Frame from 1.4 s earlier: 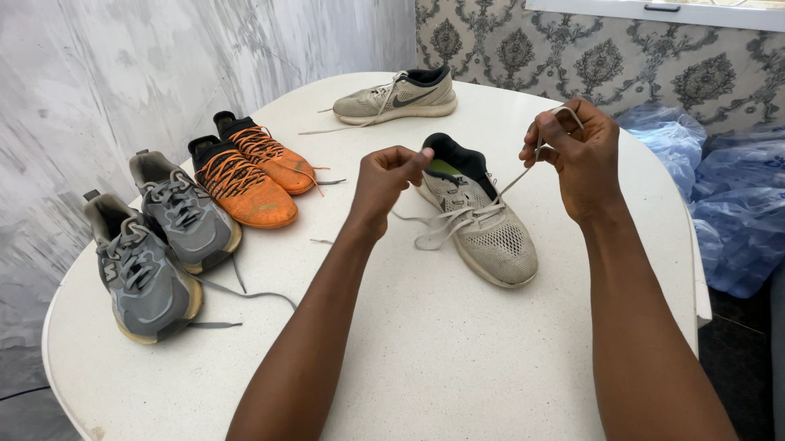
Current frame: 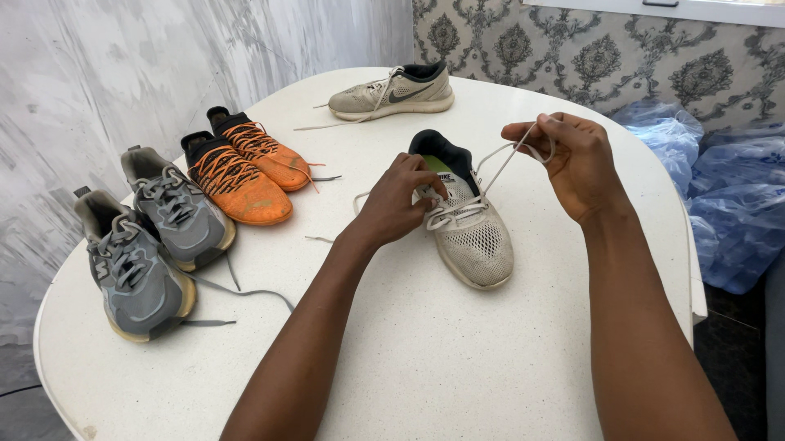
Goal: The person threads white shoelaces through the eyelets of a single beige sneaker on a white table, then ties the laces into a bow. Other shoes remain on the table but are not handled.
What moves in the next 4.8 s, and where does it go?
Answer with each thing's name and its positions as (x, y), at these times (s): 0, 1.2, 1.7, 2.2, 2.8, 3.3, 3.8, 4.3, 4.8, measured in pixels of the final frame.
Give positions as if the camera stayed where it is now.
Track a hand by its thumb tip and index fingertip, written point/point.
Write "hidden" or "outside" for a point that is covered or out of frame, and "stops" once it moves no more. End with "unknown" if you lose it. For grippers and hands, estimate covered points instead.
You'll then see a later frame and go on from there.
beige sneaker: (464, 216) (462, 216) (463, 216) (463, 215) (466, 220) (471, 217) (473, 218) (455, 200) (456, 201)
white shoelace: (466, 208) (463, 207) (467, 208) (469, 207) (475, 204) (477, 198) (477, 202) (464, 186) (458, 195)
left hand: (436, 208)/(441, 201) (431, 208)/(441, 203) (445, 210)/(448, 206) (457, 225)/(449, 215) (466, 210)/(456, 210) (469, 201)/(460, 206) (455, 217)/(466, 207) (438, 196)/(451, 185) (426, 191)/(432, 174)
right hand: (545, 120)/(534, 138) (495, 183)/(501, 189) (509, 156)/(505, 170) (497, 186)/(510, 183) (488, 173)/(488, 180) (513, 154)/(510, 159) (503, 152)/(501, 164) (497, 147)/(493, 158) (506, 142)/(502, 152)

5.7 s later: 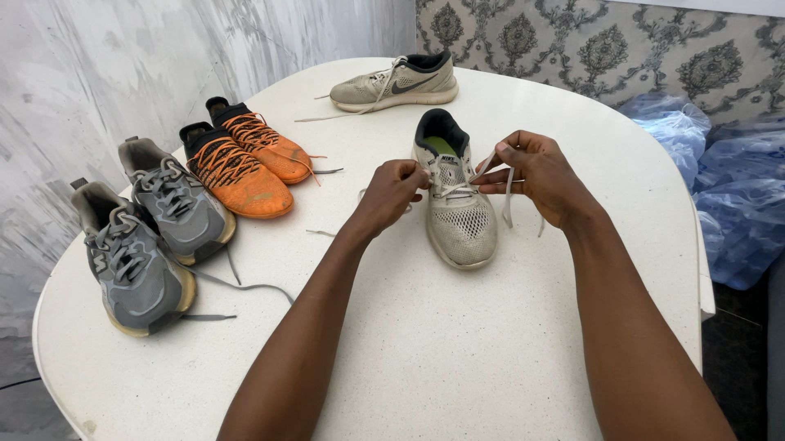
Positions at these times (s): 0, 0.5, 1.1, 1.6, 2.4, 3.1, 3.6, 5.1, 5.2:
left hand: (423, 173)/(427, 187) (423, 161)/(423, 177) (433, 194)/(430, 189) (441, 196)/(436, 191) (435, 186)/(429, 179) (460, 163)/(459, 177) (395, 109)/(403, 137) (434, 158)/(425, 183) (422, 146)/(410, 179)
right hand: (498, 144)/(492, 157) (501, 143)/(498, 150) (490, 148)/(488, 157) (493, 141)/(491, 150) (462, 187)/(470, 181) (467, 133)/(459, 125) (471, 152)/(469, 144) (478, 168)/(476, 180) (481, 165)/(480, 177)

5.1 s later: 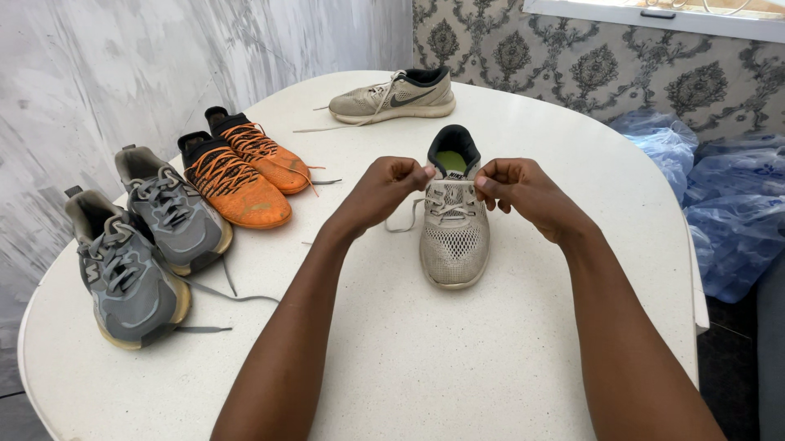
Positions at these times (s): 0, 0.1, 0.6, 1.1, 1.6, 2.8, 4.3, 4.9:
left hand: (433, 171)/(424, 194) (421, 159)/(409, 190) (450, 171)/(443, 189) (434, 163)/(426, 186) (454, 176)/(447, 194) (451, 181)/(440, 194) (437, 191)/(436, 187) (438, 194)/(435, 188)
right hand: (476, 181)/(474, 192) (479, 177)/(477, 190) (456, 167)/(446, 174) (497, 163)/(500, 180) (449, 159)/(440, 185) (456, 175)/(456, 188) (449, 191)/(454, 191) (448, 192)/(452, 194)

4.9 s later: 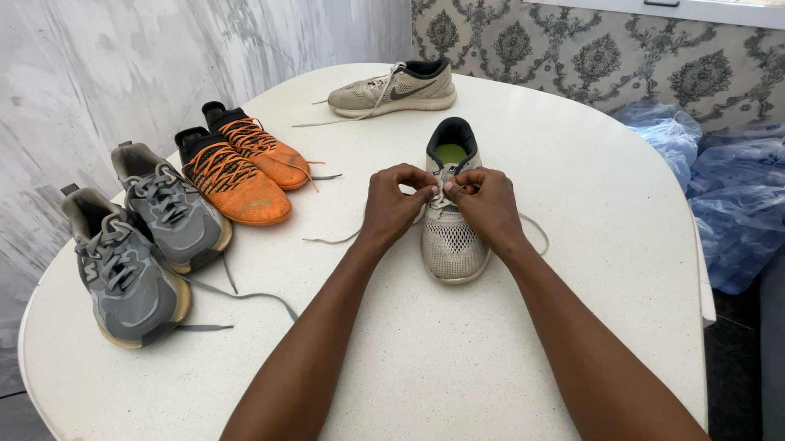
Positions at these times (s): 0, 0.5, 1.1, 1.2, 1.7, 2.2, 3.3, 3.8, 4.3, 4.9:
beige sneaker: (453, 207) (453, 207) (455, 207) (455, 207) (452, 206) (451, 204) (448, 206) (426, 205) stops
white shoelace: (442, 196) (441, 196) (438, 195) (438, 193) (430, 190) (433, 194) (430, 190) (411, 189) (407, 185) (410, 197)
left hand: (436, 191)/(434, 184) (436, 191)/(433, 183) (412, 166)/(412, 164) (405, 162)/(406, 160) (350, 140)/(348, 138) (399, 166)/(399, 157) (379, 138)/(381, 159) (352, 139)/(365, 156) (293, 128)/(309, 140) (387, 161)/(388, 165)
right hand: (446, 188)/(451, 190) (445, 188)/(446, 190) (452, 190)/(452, 193) (449, 192)/(451, 196) (444, 193)/(451, 204) (446, 191)/(450, 203) (449, 174)/(454, 192) (460, 159)/(455, 178) (447, 191)/(434, 187) (442, 196)/(435, 191)

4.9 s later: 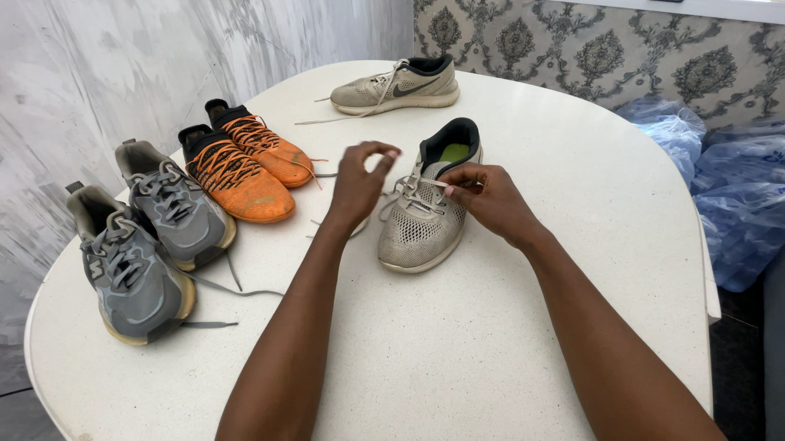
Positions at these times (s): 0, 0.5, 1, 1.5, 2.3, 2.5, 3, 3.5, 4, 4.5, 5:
left hand: (392, 157)/(393, 161) (409, 169)/(406, 176) (379, 147)/(384, 154) (402, 171)/(396, 167) (419, 172)/(413, 179) (416, 177)/(416, 188) (409, 165)/(414, 182) (407, 165)/(408, 182) (395, 151)/(375, 157) (407, 200)/(412, 186) (398, 180)/(397, 178)
right hand: (447, 192)/(440, 187) (446, 188)/(441, 185) (451, 193)/(434, 186) (432, 201)/(436, 193) (433, 186)/(436, 192) (438, 184)/(434, 193) (432, 188)/(433, 202) (452, 193)/(440, 193) (450, 196)/(437, 195) (446, 199)/(438, 200) (447, 203)/(438, 195)

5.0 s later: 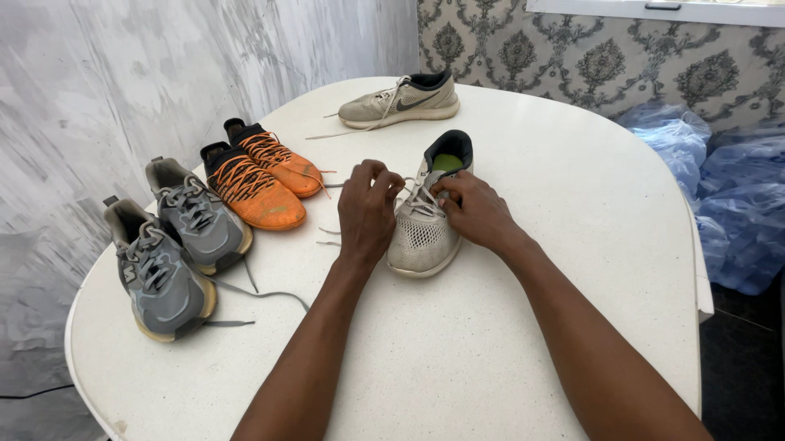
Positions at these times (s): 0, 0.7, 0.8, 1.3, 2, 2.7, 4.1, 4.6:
white shoelace: (417, 200) (421, 206) (416, 210) (384, 215) (389, 206) (418, 193) (417, 200) (417, 201)
left hand: (399, 186)/(397, 184) (401, 221)/(395, 219) (397, 230)/(389, 228) (361, 219)/(365, 215) (364, 213)/(368, 209) (364, 213)/(364, 204) (323, 194)/(333, 192) (324, 197)/(324, 196)
right hand: (445, 206)/(437, 199) (454, 210)/(451, 183) (441, 223)/(441, 195) (415, 227)/(406, 217) (405, 187)/(400, 207) (466, 165)/(462, 174) (451, 194)/(456, 198) (457, 192)/(461, 197)

